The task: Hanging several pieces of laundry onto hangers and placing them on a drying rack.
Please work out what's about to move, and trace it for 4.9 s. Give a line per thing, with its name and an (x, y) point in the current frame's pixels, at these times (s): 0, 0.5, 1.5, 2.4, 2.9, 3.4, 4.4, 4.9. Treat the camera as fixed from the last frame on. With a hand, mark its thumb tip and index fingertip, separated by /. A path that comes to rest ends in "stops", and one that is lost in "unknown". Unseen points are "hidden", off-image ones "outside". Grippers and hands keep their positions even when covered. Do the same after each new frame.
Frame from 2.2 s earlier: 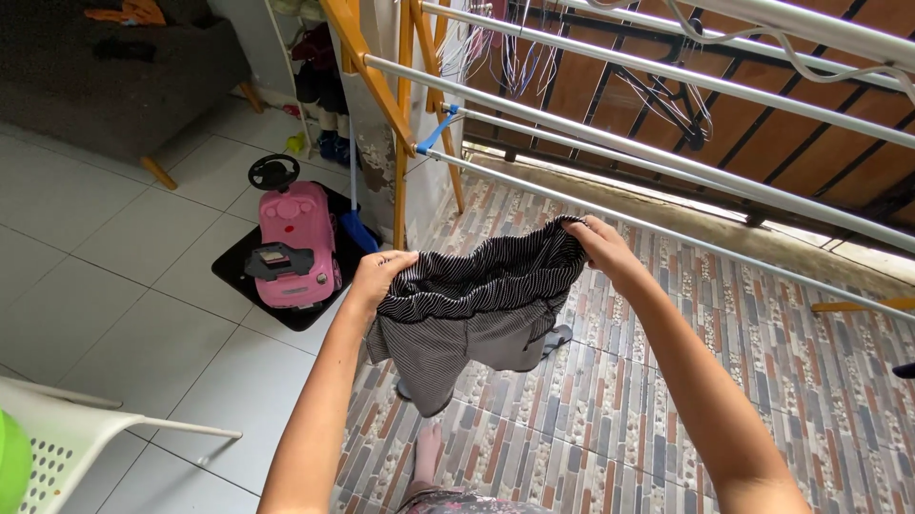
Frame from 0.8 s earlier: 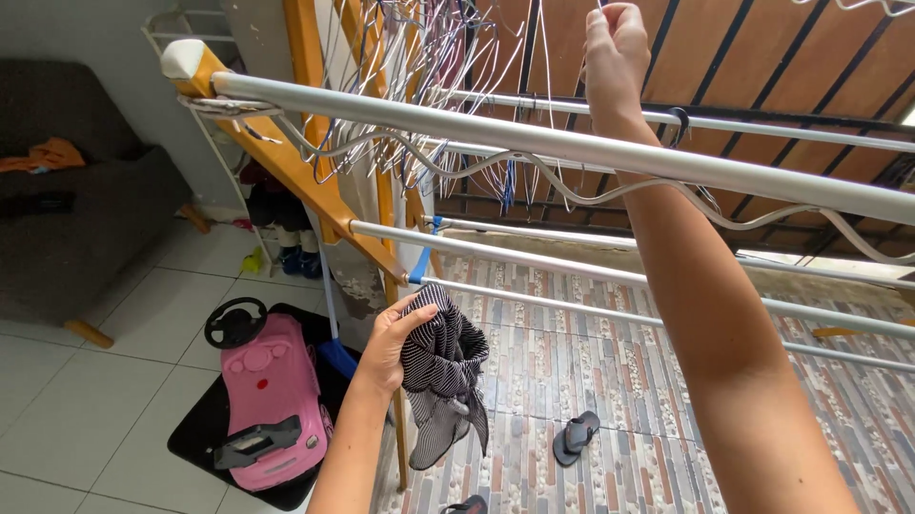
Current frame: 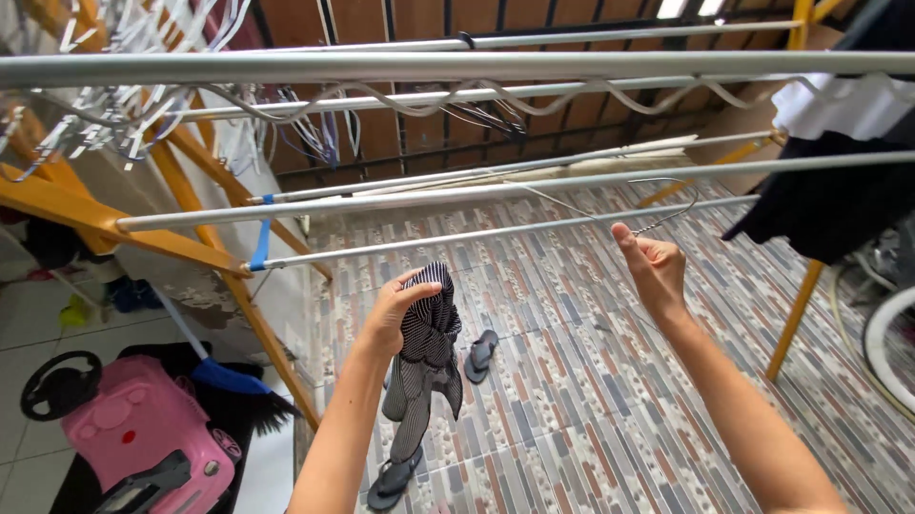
black and white striped shorts: (423, 357) (559, 362) (643, 407) (668, 430) (616, 337) (701, 415) (669, 399) (616, 381)
thin wire hanger: (600, 221) (712, 321) (704, 355) (690, 353) (660, 290) (689, 318) (704, 334) (662, 304)
left hand: (435, 288)/(440, 278) (569, 299)/(573, 282) (568, 315)/(577, 289) (587, 334)/(581, 333) (723, 423)/(720, 381) (666, 363)/(659, 350) (664, 339)/(639, 308) (628, 309)/(599, 309)
right hand: (620, 231)/(645, 273) (783, 299)/(781, 328) (761, 353)/(755, 381) (692, 327)/(707, 362) (690, 253)/(690, 280) (694, 282)/(698, 285) (709, 327)/(708, 333) (729, 351)/(750, 302)

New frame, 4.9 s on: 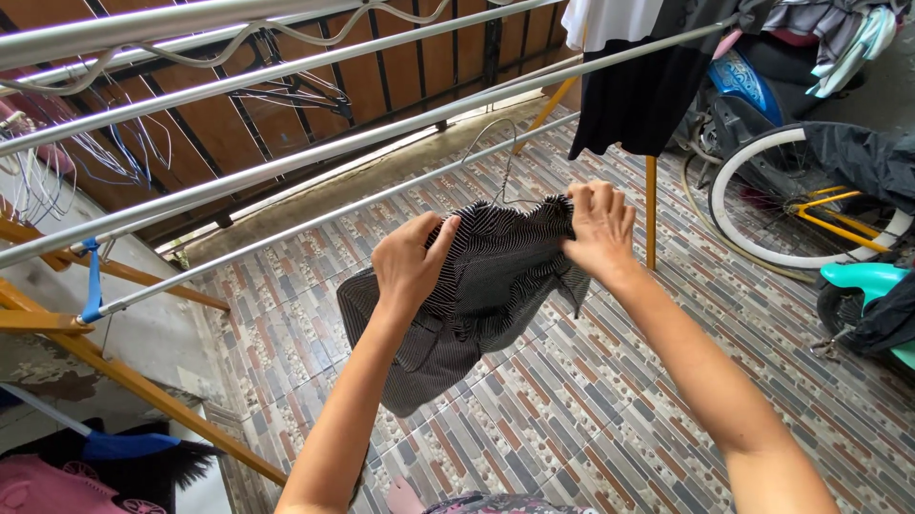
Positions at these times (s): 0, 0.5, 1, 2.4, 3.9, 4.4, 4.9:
black and white striped shorts: (479, 293) (469, 295) (475, 279) (484, 138) outside outside outside
thin wire hanger: (497, 214) (465, 227) (484, 232) (510, 69) hidden outside outside
left hand: (457, 222)/(442, 232) (430, 234)/(413, 241) (442, 243)/(427, 249) (440, 210)/(448, 195) outside (447, 65)/(450, 60) (476, 81)/(475, 73)
right hand: (569, 241)/(570, 194) (580, 222)/(577, 207) (525, 250)/(541, 226) (566, 55)/(575, 65) outside outside outside

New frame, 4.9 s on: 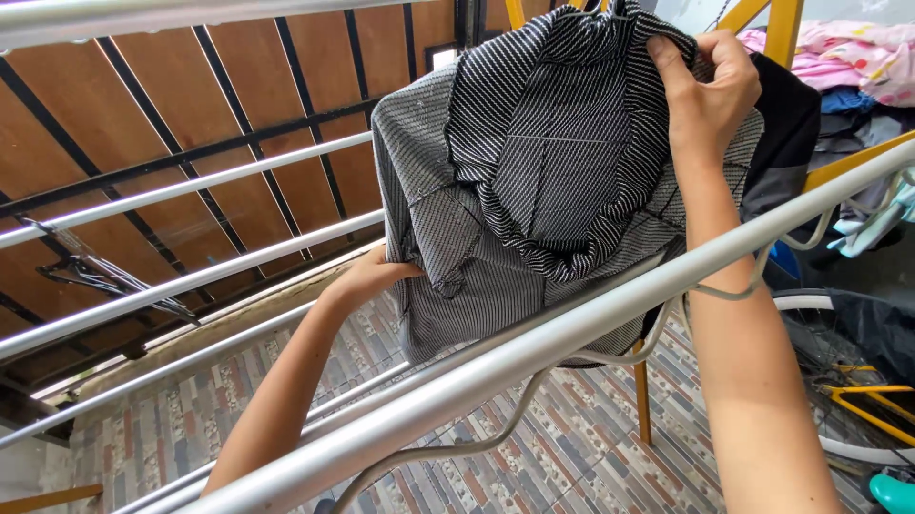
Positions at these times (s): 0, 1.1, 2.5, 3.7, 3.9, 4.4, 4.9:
black and white striped shorts: (543, 178) (567, 194) (449, 298) stops
thin wire hanger: (572, 100) (597, 102) hidden hidden hidden hidden hidden
left hand: (419, 273)/(421, 255) (443, 263)/(434, 256) outside unknown
right hand: (656, 41)/(683, 63) (656, 96)/(687, 87) (93, 483)/(103, 456) unknown

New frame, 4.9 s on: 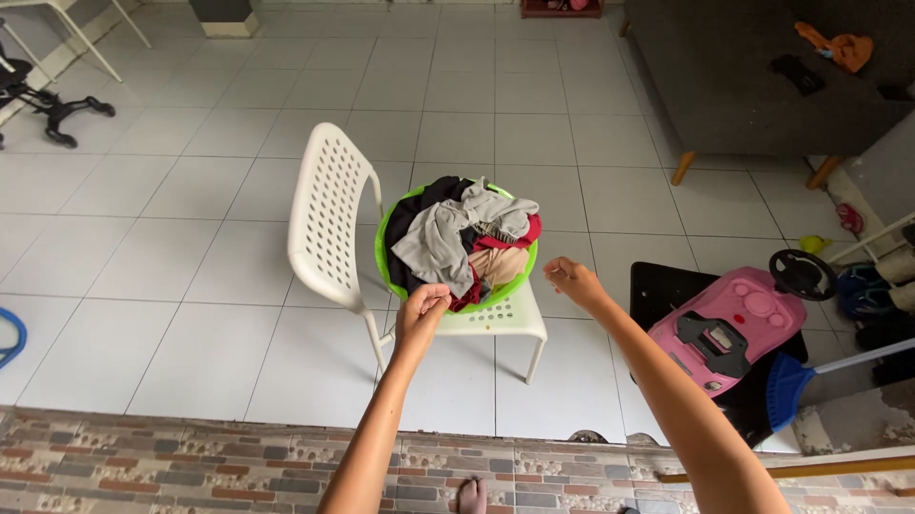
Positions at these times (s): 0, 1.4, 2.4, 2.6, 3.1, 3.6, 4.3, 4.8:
grey-olive shorts: (455, 231) (522, 191) (854, 509) outside outside outside outside outside
left hand: (448, 298)/(449, 290) (476, 265)/(472, 249) outside outside outside outside outside outside
right hand: (545, 273)/(545, 272) (610, 100)/(601, 101) outside/(876, 494) outside outside outside outside outside

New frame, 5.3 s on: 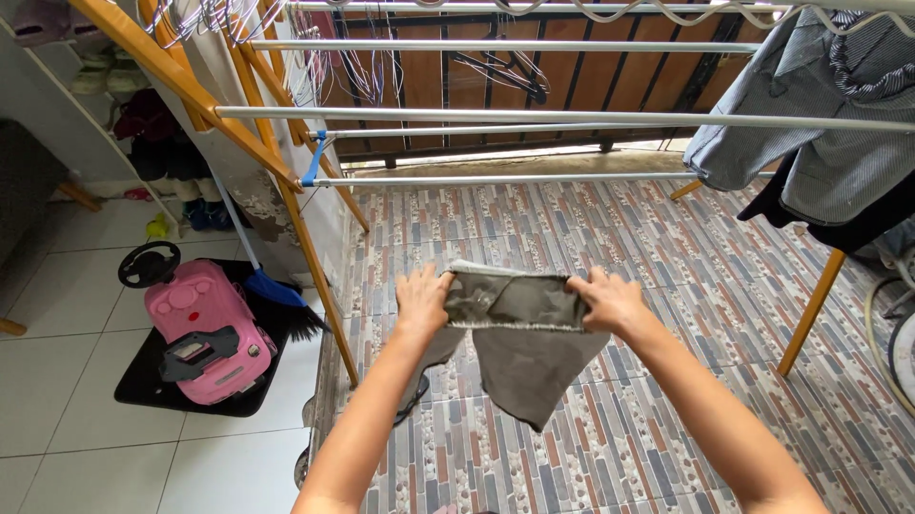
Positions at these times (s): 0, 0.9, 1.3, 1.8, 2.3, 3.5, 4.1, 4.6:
grey-olive shorts: (512, 336) (500, 350) (507, 382) (490, 317) (460, 302) (297, 175) (312, 204) (352, 200)
thin wire hanger: hidden hidden hidden hidden hidden hidden outside (459, 61)
left hand: (436, 308)/(450, 279) (433, 328)/(444, 314) (425, 300)/(435, 280) (420, 291)/(420, 281) (389, 259)/(387, 253) (277, 127)/(279, 124) (299, 152)/(301, 150) (357, 159)/(360, 156)
right hand: (585, 316)/(568, 287) (590, 329)/(580, 323) (573, 287)/(572, 281) (569, 287)/(554, 282) (513, 248)/(502, 245) outside outside (463, 57)/(456, 35)

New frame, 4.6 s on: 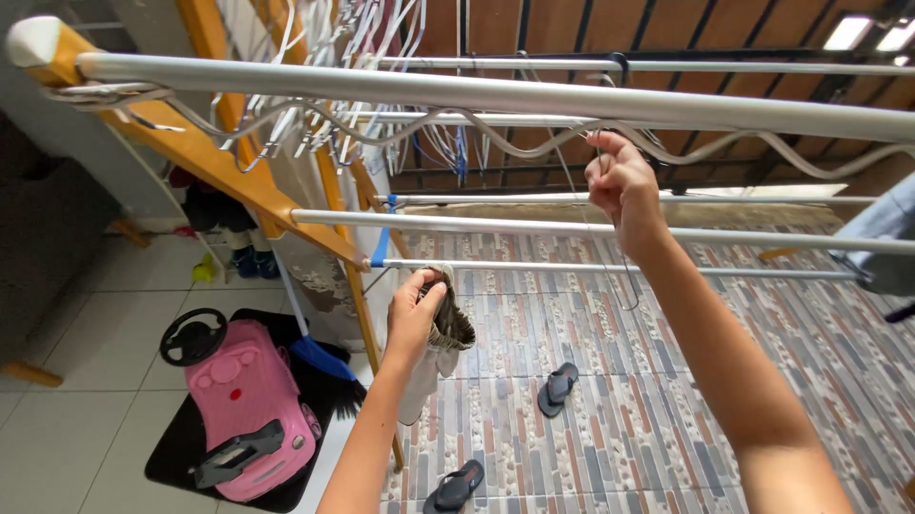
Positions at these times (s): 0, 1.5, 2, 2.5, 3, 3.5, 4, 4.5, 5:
grey-olive shorts: (433, 340) (753, 486) (746, 503) outside outside outside (803, 439) (843, 268) (853, 225)
thin wire hanger: (593, 178) (844, 451) (807, 468) (865, 442) (889, 466) (853, 419) (845, 342) (898, 190) outside
left hand: (441, 287)/(444, 279) (696, 359)/(715, 355) (679, 389)/(692, 382) (720, 441)/(740, 385) (802, 448)/(763, 436) (792, 404)/(750, 401) (753, 327)/(722, 297) (750, 316)/(741, 290) (782, 305)/(775, 292)
right hand: (602, 176)/(589, 142) (914, 478)/(900, 495) (863, 477)/(864, 485) (912, 428)/(913, 443) outside outside outside outside outside

